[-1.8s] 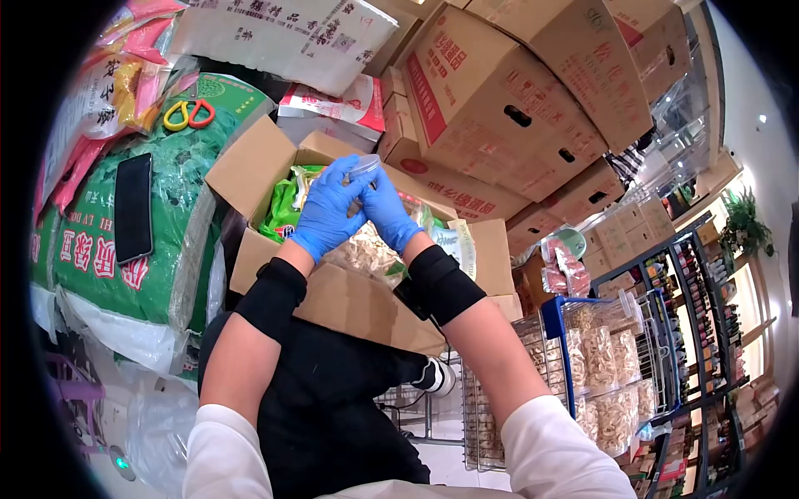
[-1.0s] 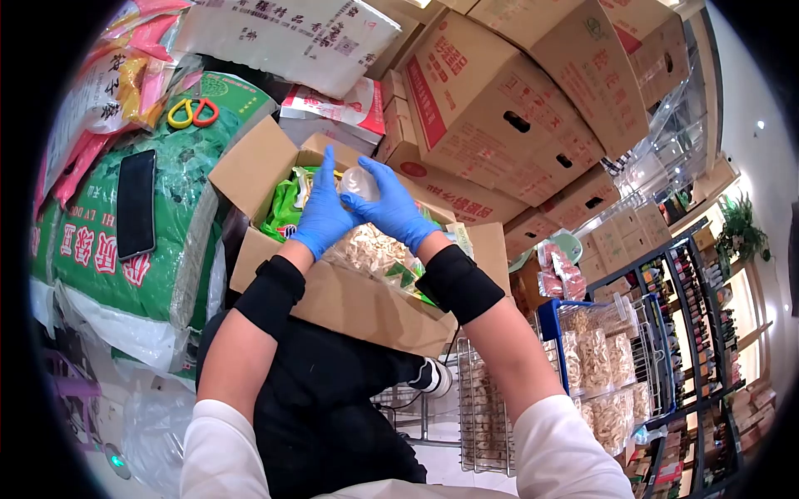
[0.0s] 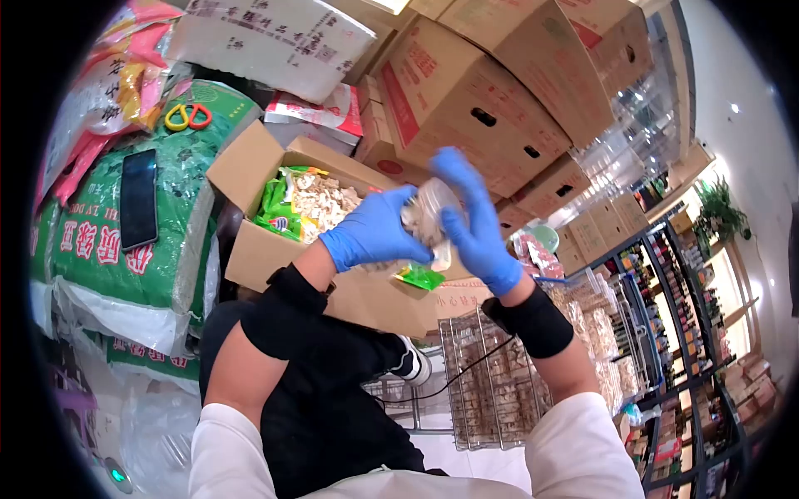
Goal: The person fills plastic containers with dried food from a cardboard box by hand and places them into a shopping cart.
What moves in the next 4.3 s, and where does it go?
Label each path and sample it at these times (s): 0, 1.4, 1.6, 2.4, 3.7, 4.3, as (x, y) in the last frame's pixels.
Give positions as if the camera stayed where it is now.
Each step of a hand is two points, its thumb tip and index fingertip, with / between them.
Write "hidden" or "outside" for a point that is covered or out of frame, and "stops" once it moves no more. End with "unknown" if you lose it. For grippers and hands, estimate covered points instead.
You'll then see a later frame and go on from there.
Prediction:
clear lidded jar of dried slices: (421, 218) (496, 346) (487, 346) (645, 360) (618, 337) (610, 333)
left hand: (429, 251)/(423, 208) (431, 165)/(444, 143) (53, 192)/(150, 74) unknown
right hand: (449, 200)/(445, 165) (536, 342)/(539, 330) (538, 337)/(529, 326) (658, 388)/(640, 366) (624, 347)/(625, 340) (625, 335)/(625, 331)

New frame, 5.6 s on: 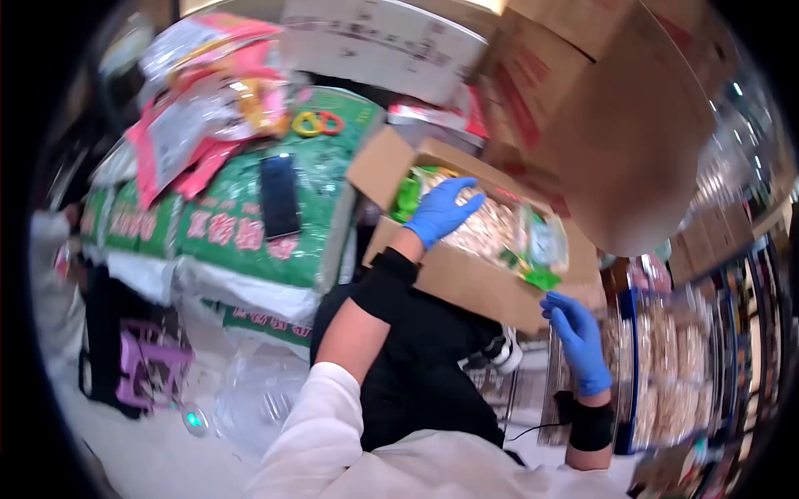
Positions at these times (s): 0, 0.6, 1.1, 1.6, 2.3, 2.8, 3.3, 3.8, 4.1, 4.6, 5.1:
open clear plastic jar: hidden hidden hidden hidden (276, 410) (271, 410) (277, 402) (280, 365) (460, 266) (550, 252) (510, 220)
left hand: (481, 196)/(469, 180) (255, 405)/(256, 407) (282, 410)/(266, 407) (287, 414)/(271, 417) (269, 407)/(251, 407) (273, 421)/(263, 418) (266, 417)/(243, 413) (243, 396)/(218, 355) (435, 263)/(418, 222) (533, 200)/(530, 194) (450, 196)/(468, 202)
right hand: (556, 310)/(552, 295) (470, 226)/(456, 211) (471, 215)/(472, 211) (480, 211)/(480, 209) (488, 209)/(488, 207) (454, 219)/(468, 218) (454, 214)/(468, 220) (503, 198)/(489, 201) (512, 248)/(476, 236) (577, 266)/(572, 245) (527, 258)/(563, 220)

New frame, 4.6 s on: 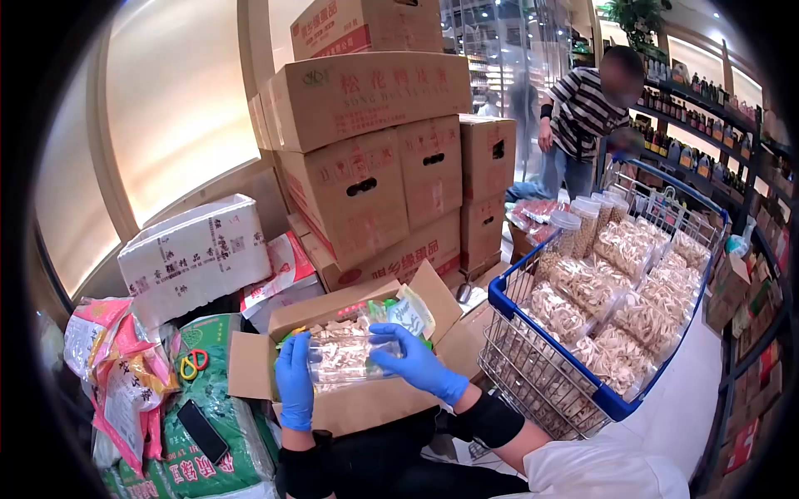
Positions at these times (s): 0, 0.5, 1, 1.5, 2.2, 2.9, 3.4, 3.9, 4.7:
open clear plastic jar: (351, 358) (309, 359) (333, 352) (282, 362) (259, 359) (244, 364) hidden hidden (254, 381)
left hand: (300, 338)/(305, 329) (269, 373)/(288, 363) (289, 373)/(310, 357) (261, 380)/(276, 361) (249, 383)/(266, 367) (237, 389)/(253, 374) unknown
right hand: (374, 352)/(372, 331) (326, 383)/(335, 328) (310, 392)/(319, 346) (335, 402)/(345, 361) (493, 422)/(482, 383) (211, 159)/(225, 153) unknown

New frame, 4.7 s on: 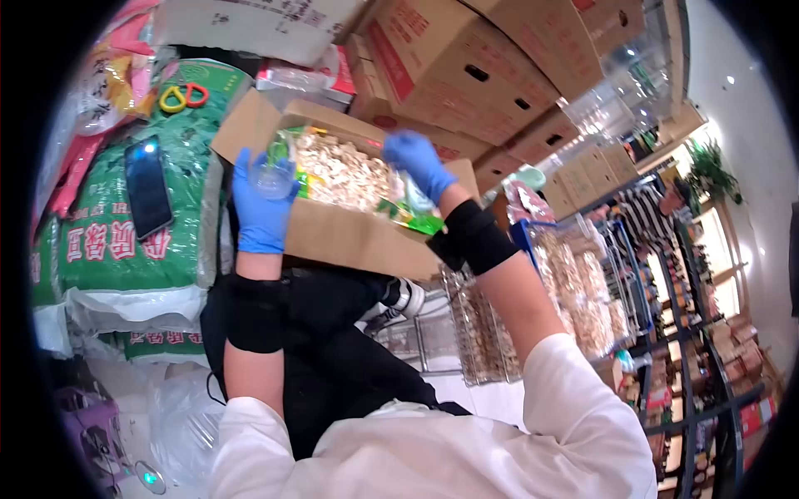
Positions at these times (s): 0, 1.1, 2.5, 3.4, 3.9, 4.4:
open clear plastic jar: (281, 147) (311, 149) (324, 156) (319, 155) (319, 158) (329, 161)
handful of dried slices: hidden hidden hidden (362, 166) (372, 176) (399, 145)
left hand: (243, 150)/(264, 151) (286, 153)/(291, 151) (292, 153)/(304, 161) (285, 153)/(298, 162) (287, 152)/(297, 158) (299, 154)/(297, 156)
right hand: (389, 136)/(386, 143) (345, 198)/(364, 190) (359, 223)/(365, 218) (360, 172)/(371, 154) (370, 181)/(368, 168) (399, 129)/(392, 129)

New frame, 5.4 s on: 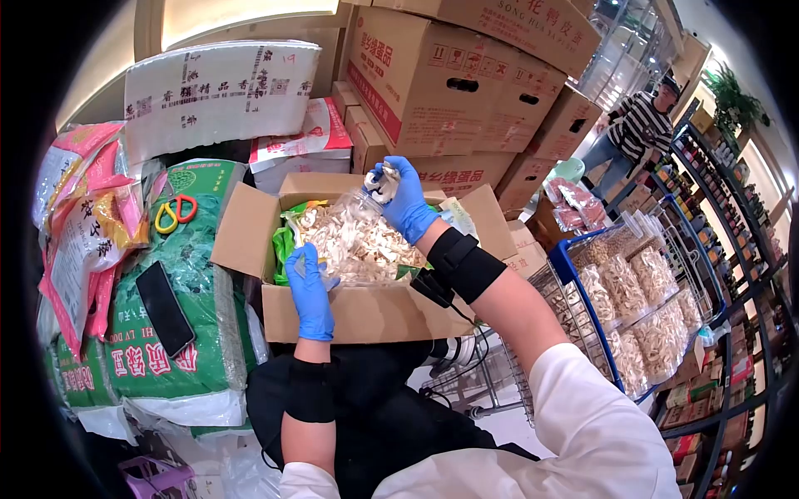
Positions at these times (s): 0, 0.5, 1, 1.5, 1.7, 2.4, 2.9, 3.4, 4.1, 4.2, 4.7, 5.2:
open clear plastic jar: (348, 238) (348, 238) (344, 237) (341, 238) (307, 224) (303, 227) (316, 232) (324, 238) (327, 230) (327, 230) (333, 235) (336, 223)
handful of dried slices: hidden hidden hidden hidden hidden hidden (372, 249) (376, 179) (357, 171) (355, 172) (344, 184) (346, 178)
left hand: (309, 248)/(307, 246) (308, 247)/(325, 247) (310, 251)/(326, 247) (302, 250)/(317, 248) (284, 249)/(303, 239) (269, 245)/(289, 232) (274, 245)/(290, 237) (283, 244)/(287, 242) (289, 244)/(292, 244) (289, 244)/(292, 243) (294, 244)/(296, 242) (293, 242)/(299, 240)
right hand: (390, 153)/(384, 163) (374, 151)/(367, 157) (356, 158)/(355, 166) (368, 153)/(365, 152) (358, 195)/(362, 186) (373, 267)/(367, 234) (379, 256)/(365, 241) (381, 178)/(373, 165) (353, 170)/(344, 168) (352, 169)/(344, 167) (341, 187)/(339, 184) (333, 160)/(333, 168)

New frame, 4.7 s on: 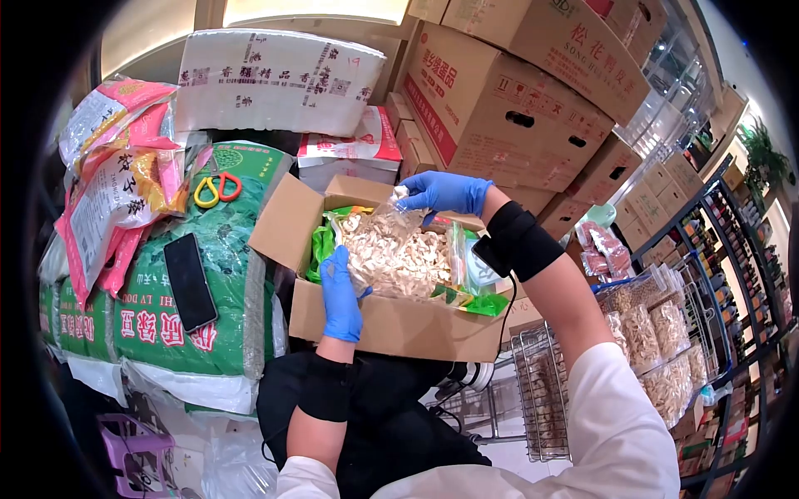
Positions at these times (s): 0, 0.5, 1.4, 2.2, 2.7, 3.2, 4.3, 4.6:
open clear plastic jar: (381, 245) (385, 234) (370, 231) (347, 232) (350, 241) (357, 243) (363, 243) (368, 238)
handful of dried slices: hidden hidden hidden hidden (408, 285) (422, 255) (398, 199) (391, 199)
left hand: (341, 247)/(341, 244) (341, 244)/(344, 243) (326, 251)/(344, 235) (304, 248)/(328, 236) (314, 251)/(332, 242) (316, 249)/(327, 242) (325, 248)/(323, 247) (337, 253)/(330, 249)
right hand: (399, 200)/(394, 196) (396, 172)/(393, 179) (423, 140)/(416, 153) (381, 274)/(389, 256) (401, 293)/(409, 281) (418, 264)/(418, 254) (390, 198)/(386, 189) (393, 194)/(384, 192)

